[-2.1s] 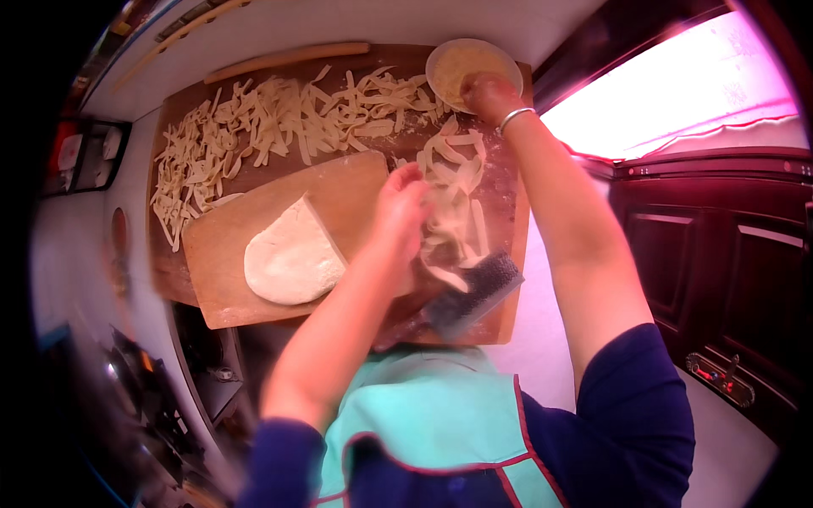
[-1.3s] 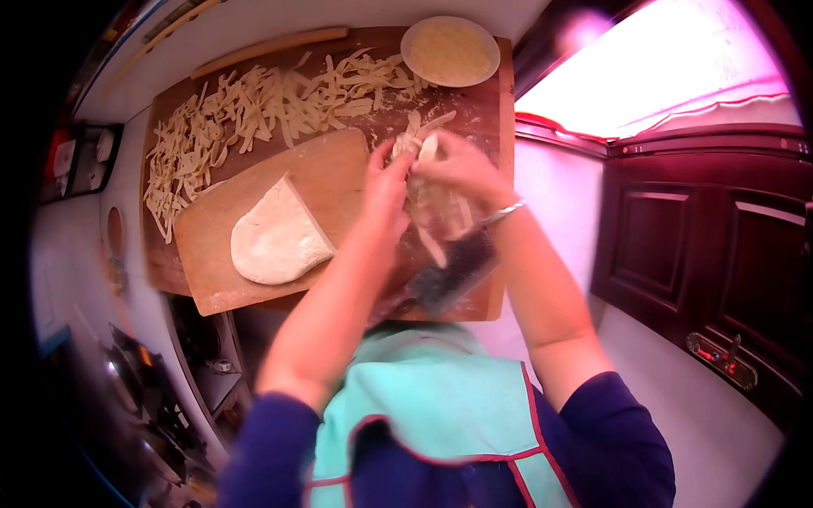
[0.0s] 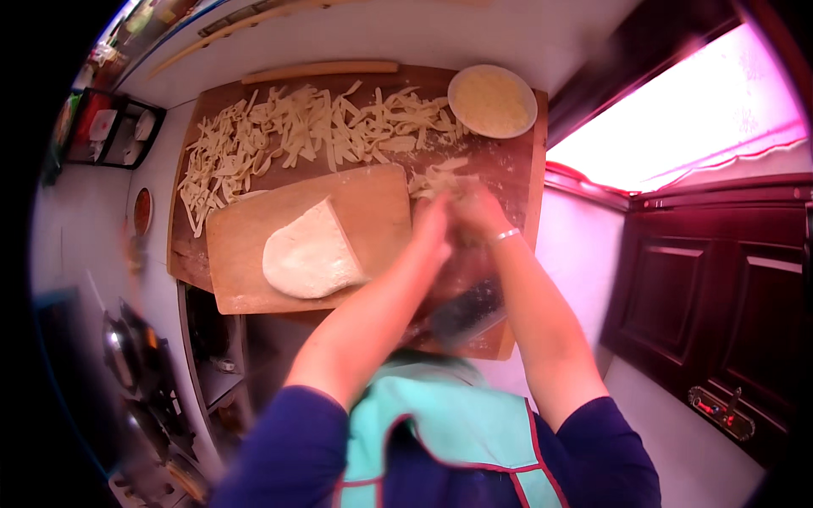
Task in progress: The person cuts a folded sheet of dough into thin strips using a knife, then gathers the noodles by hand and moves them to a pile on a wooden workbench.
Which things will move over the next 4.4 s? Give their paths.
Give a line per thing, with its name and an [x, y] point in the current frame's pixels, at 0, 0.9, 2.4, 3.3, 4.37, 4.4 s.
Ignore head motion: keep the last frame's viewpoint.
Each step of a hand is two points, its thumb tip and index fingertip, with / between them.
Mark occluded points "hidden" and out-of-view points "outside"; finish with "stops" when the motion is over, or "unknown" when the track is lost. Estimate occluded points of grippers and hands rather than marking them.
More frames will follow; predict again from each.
bunch of cut noodles: [447, 188] [347, 86] hidden hidden hidden hidden
short wooden rolling pin: [320, 69] [320, 69] [317, 77] [237, 48] [265, 13] [265, 13]
long thin wooden rolling pin: [286, 10] [286, 10] [286, 10] [233, 8] [271, 5] [271, 5]
left hand: [449, 192]/[440, 191] [321, 79]/[331, 69] [232, 53]/[243, 49] [192, 20]/[200, 22] [229, 23]/[238, 27] [233, 26]/[242, 31]
right hand: [446, 200]/[455, 181] [394, 56]/[413, 43] [333, 75]/[331, 69] [260, 42]/[248, 32] [295, 26]/[290, 12] [302, 36]/[298, 21]

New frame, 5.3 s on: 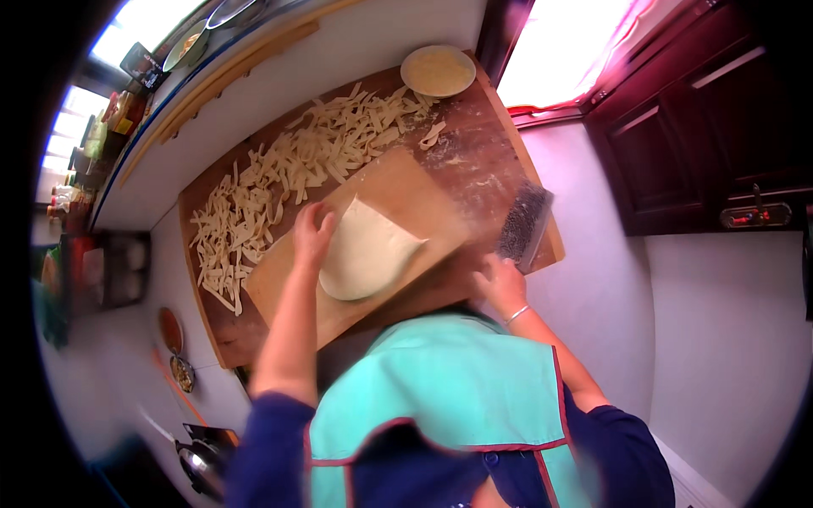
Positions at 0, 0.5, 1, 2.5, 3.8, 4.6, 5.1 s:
cleaver knife: [522, 232] [466, 158] [462, 187] [433, 173] [437, 176] [426, 170] [438, 158]
folded dough sheet: [366, 251] [366, 251] [385, 254] [407, 211] stops
left hand: [332, 215]/[323, 204] [328, 221]/[313, 206] [359, 246]/[343, 224] [435, 213]/[444, 191] [434, 212]/[440, 194] stops
right hand: [482, 273]/[489, 260] [500, 207]/[488, 202] [491, 236]/[493, 212] [477, 211]/[476, 204] [477, 198]/[477, 191] [470, 210]/[468, 200] [474, 191]/[474, 182]

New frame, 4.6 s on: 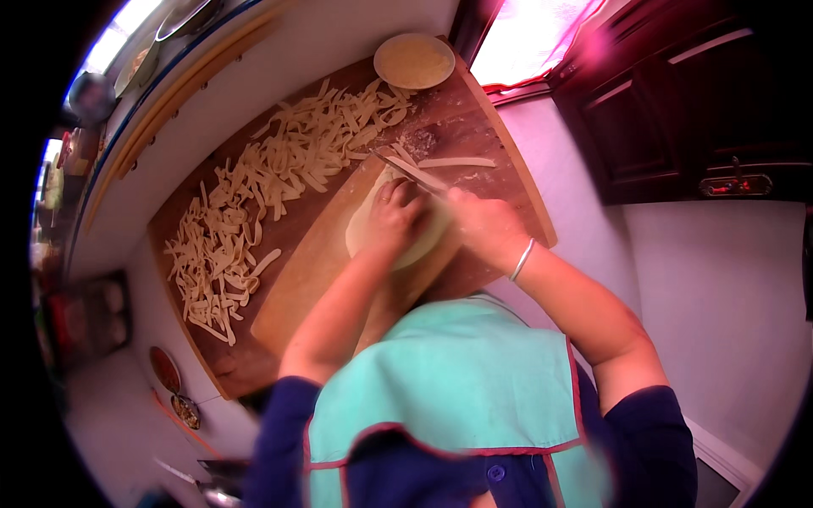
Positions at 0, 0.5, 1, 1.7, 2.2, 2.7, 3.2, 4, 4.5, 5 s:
cleaver knife: [414, 174] [425, 159] [414, 174] [422, 174] [414, 175] [413, 176] [415, 175] [412, 181] [421, 166] [409, 176]
right hand: [464, 213]/[461, 202] [466, 191]/[465, 181] [461, 207]/[459, 197] [463, 200]/[462, 191] [464, 214]/[461, 205] [464, 214]/[461, 206] [464, 203]/[463, 196] [459, 217]/[457, 207] [470, 197]/[468, 188] [457, 215]/[457, 206]

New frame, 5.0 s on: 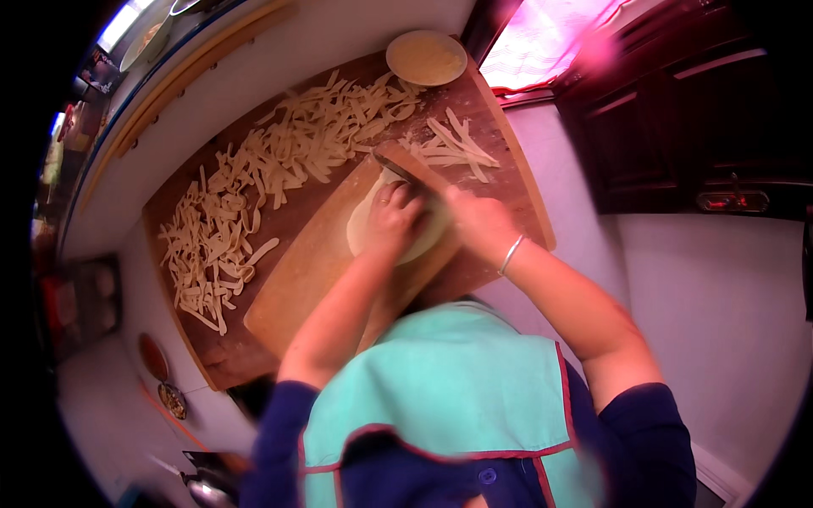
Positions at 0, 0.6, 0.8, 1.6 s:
cleaver knife: [413, 169] [405, 173] [439, 149] [416, 168]
right hand: [459, 210]/[459, 201] [451, 205]/[452, 196] [474, 186]/[477, 179] [460, 206]/[460, 200]

